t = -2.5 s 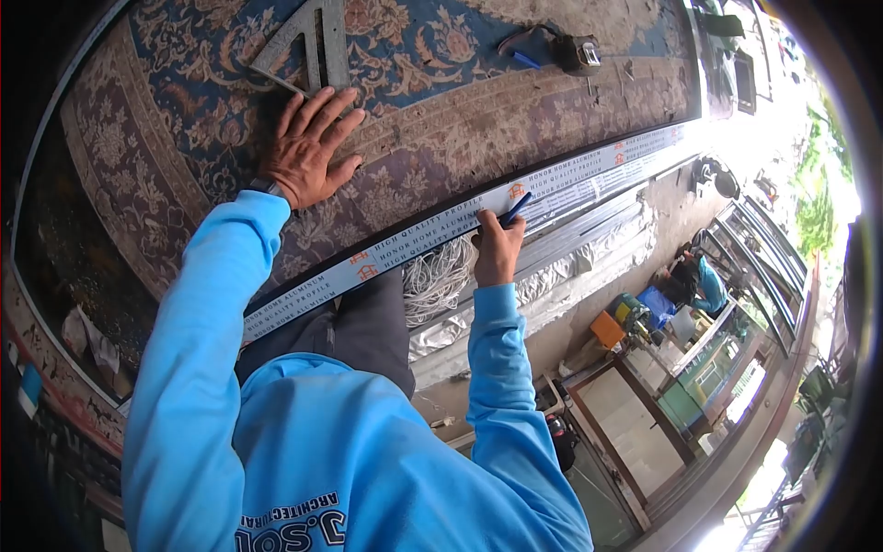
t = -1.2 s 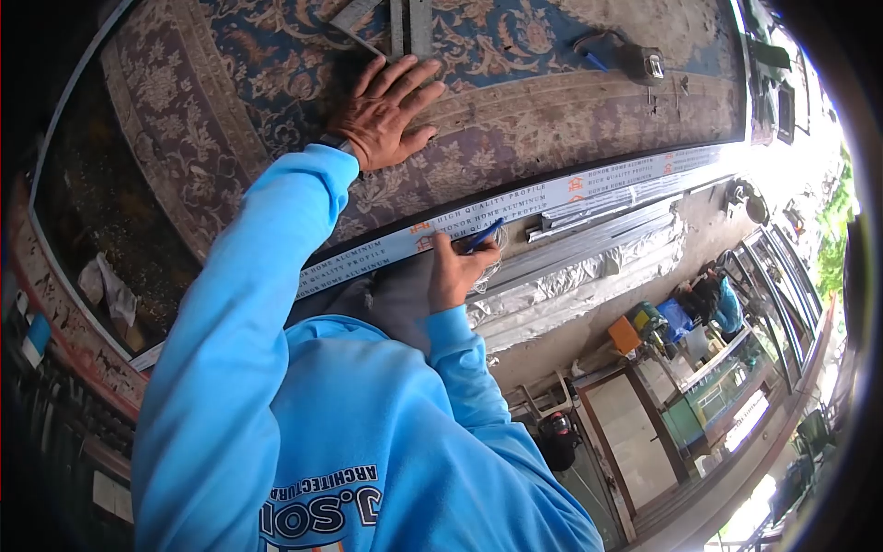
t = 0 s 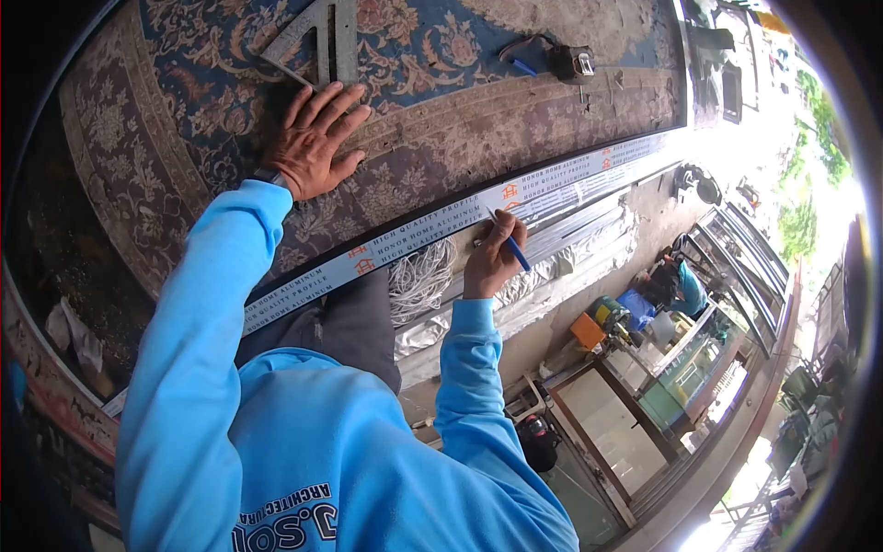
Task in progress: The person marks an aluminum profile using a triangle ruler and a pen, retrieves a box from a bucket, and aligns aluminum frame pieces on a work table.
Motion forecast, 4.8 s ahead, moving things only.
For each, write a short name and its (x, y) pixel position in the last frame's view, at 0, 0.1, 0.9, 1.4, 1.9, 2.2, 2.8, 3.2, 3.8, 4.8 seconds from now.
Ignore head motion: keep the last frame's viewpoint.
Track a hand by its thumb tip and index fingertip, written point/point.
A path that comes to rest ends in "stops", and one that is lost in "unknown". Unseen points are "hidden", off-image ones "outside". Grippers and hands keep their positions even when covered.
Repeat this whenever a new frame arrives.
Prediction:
blue pen: (512, 246) (512, 247) (480, 256) (422, 287) (395, 298) (443, 271) (515, 251) (502, 260) (489, 261) (392, 307)
right hand: (512, 217)/(497, 215) (507, 217)/(495, 215) (472, 226)/(466, 227) (408, 252)/(408, 252) (373, 267)/(376, 267) (422, 242)/(421, 246) (510, 224)/(502, 223) (498, 233)/(493, 228) (482, 233)/(480, 231) (381, 280)/(385, 272)

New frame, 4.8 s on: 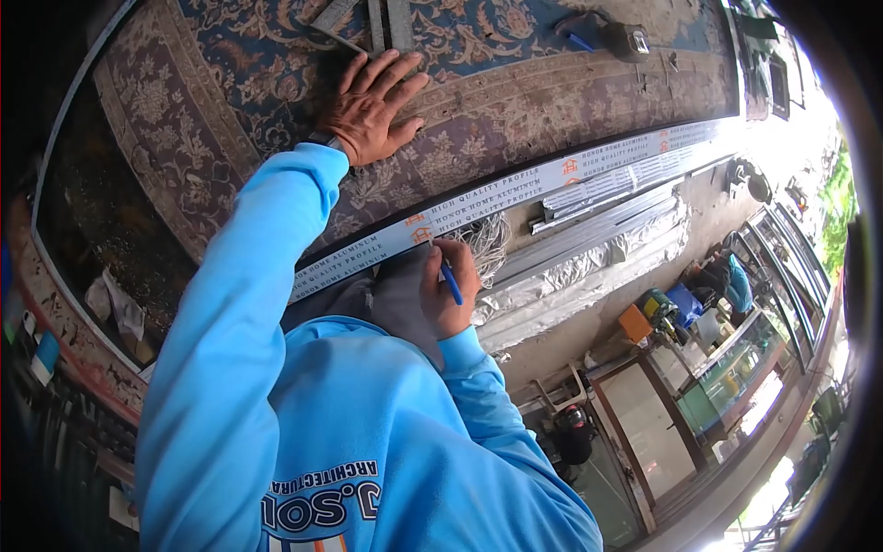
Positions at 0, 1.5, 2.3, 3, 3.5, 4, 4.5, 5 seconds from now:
blue pen: (448, 277) (563, 310) (551, 312) (550, 311) (546, 309) stops
right hand: (438, 249)/(442, 242) (560, 297)/(553, 289) (550, 296)/(546, 289) (550, 298)/(546, 290) (545, 296)/(541, 288) stops

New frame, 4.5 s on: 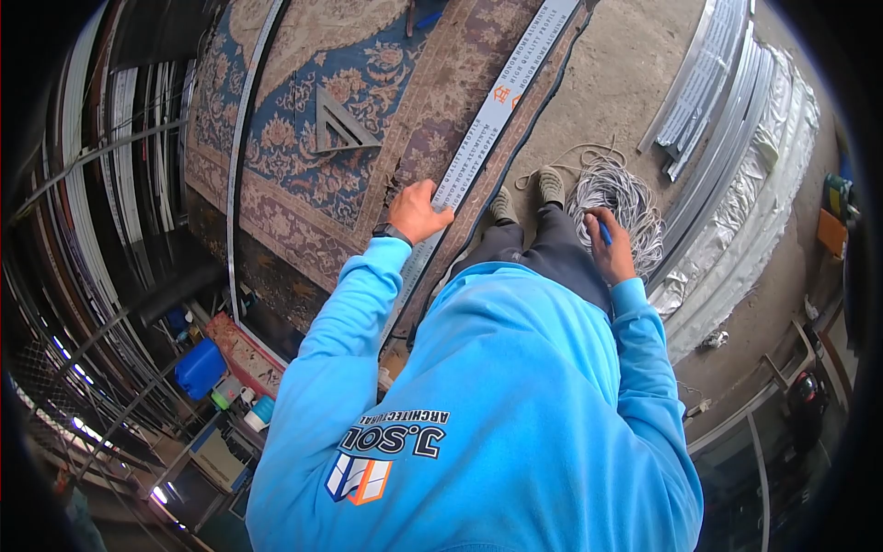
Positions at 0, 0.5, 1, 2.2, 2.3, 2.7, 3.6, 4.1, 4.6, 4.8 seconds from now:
left hand: (449, 208)/(431, 195) (448, 209)/(433, 195) (448, 208)/(431, 195) (427, 228)/(420, 212) (424, 232)/(418, 217) (425, 233)/(417, 218) (426, 233)/(417, 219) stops

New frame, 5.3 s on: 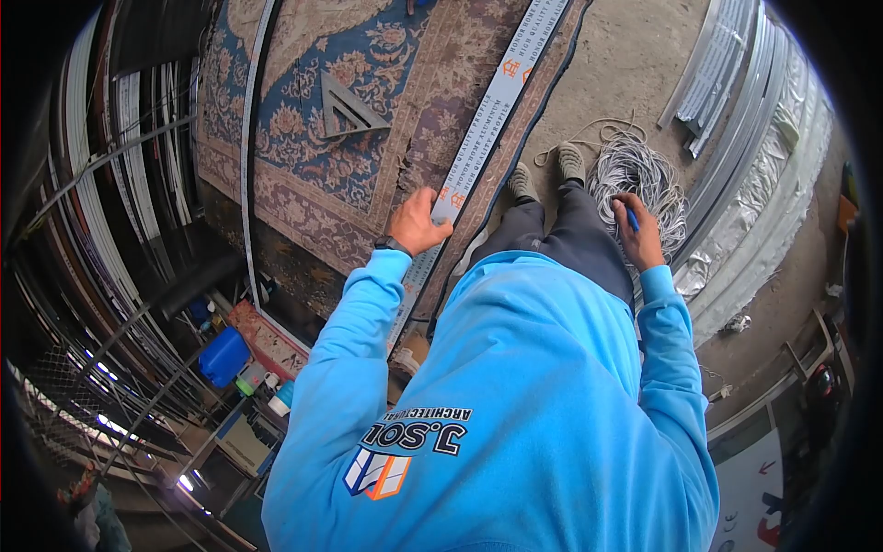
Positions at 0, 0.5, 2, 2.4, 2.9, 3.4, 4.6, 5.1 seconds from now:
blue pen: (632, 218) (628, 217) (617, 224) (612, 230) (616, 236) (618, 230) (619, 220) (583, 200)
left hand: (446, 220)/(433, 201) (448, 221)/(434, 200) (467, 179)/(448, 138) (465, 186)/(446, 142) (495, 133)/(470, 80) (496, 132)/(471, 83) (463, 188)/(448, 151) (455, 177)/(447, 159)
right hand: (617, 203)/(616, 200) (614, 202)/(614, 198) (603, 212)/(603, 206) (599, 218)/(600, 212) (603, 222)/(604, 217) (605, 218)/(607, 212) (605, 206)/(606, 201) (567, 187)/(571, 177)

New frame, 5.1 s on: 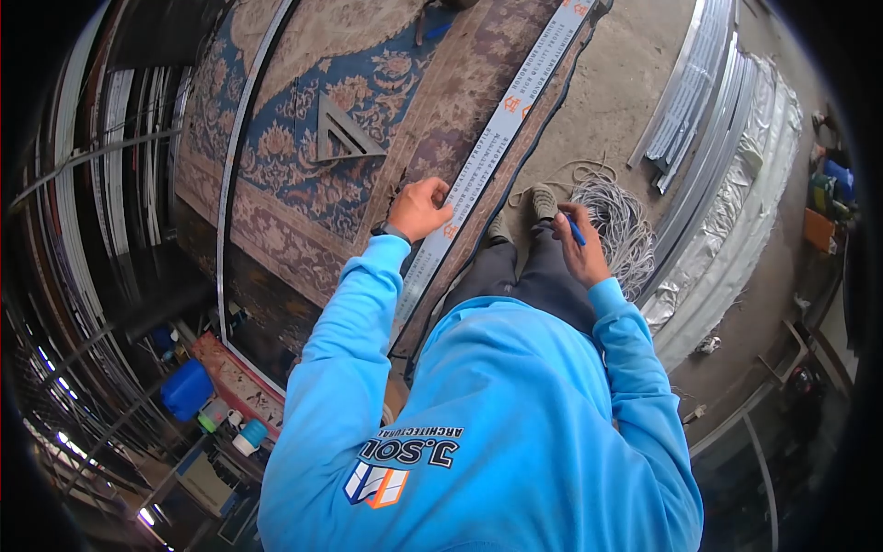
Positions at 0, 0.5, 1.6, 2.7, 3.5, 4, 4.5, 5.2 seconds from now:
blue pen: (574, 229) (572, 249) (574, 251) (573, 254) (570, 244) (530, 159) (521, 149) (508, 150)
left hand: (451, 207)/(442, 190) (453, 209)/(446, 189) (453, 210)/(447, 191) (467, 180)/(459, 143) (473, 179)/(460, 149) (414, 174)/(405, 168) (410, 165)/(402, 165) (410, 166)/(401, 165)
right hand: (560, 217)/(562, 209) (559, 237)/(561, 231) (564, 239)/(564, 233) (563, 241)/(564, 235) (559, 230)/(562, 222) (508, 147)/(510, 145) (496, 140)/(505, 138) (487, 144)/(497, 141)

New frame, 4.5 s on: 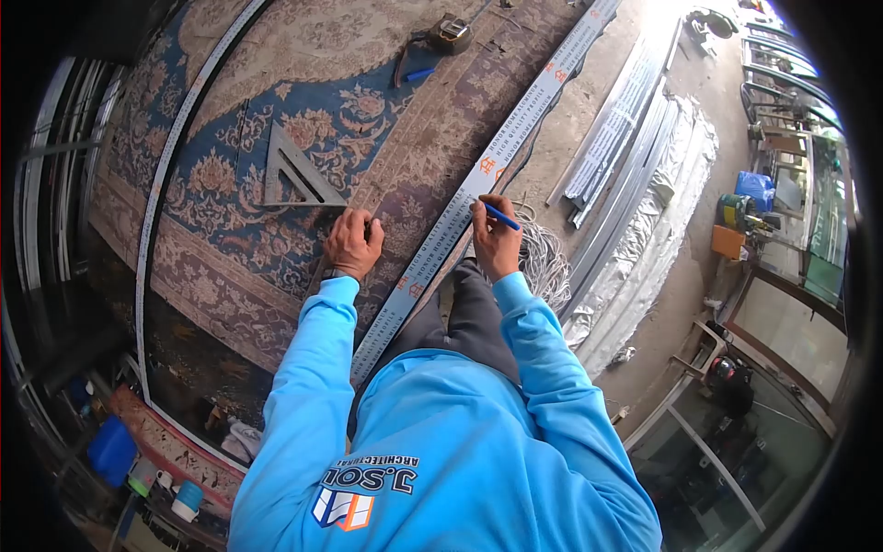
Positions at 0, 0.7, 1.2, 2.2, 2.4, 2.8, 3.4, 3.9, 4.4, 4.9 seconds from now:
blue pen: (498, 214) (488, 215) (469, 241) (432, 294) (430, 300) (438, 290) (479, 228) (504, 204) (498, 210) (513, 219)
right hand: (476, 204)/(481, 200) (468, 208)/(476, 204) (451, 233)/(460, 225) (417, 289)/(422, 278) (413, 295)/(418, 285) (416, 288)/(422, 278) (452, 227)/(459, 226) (479, 196)/(483, 198) (474, 200)/(479, 201) (490, 207)/(491, 204)

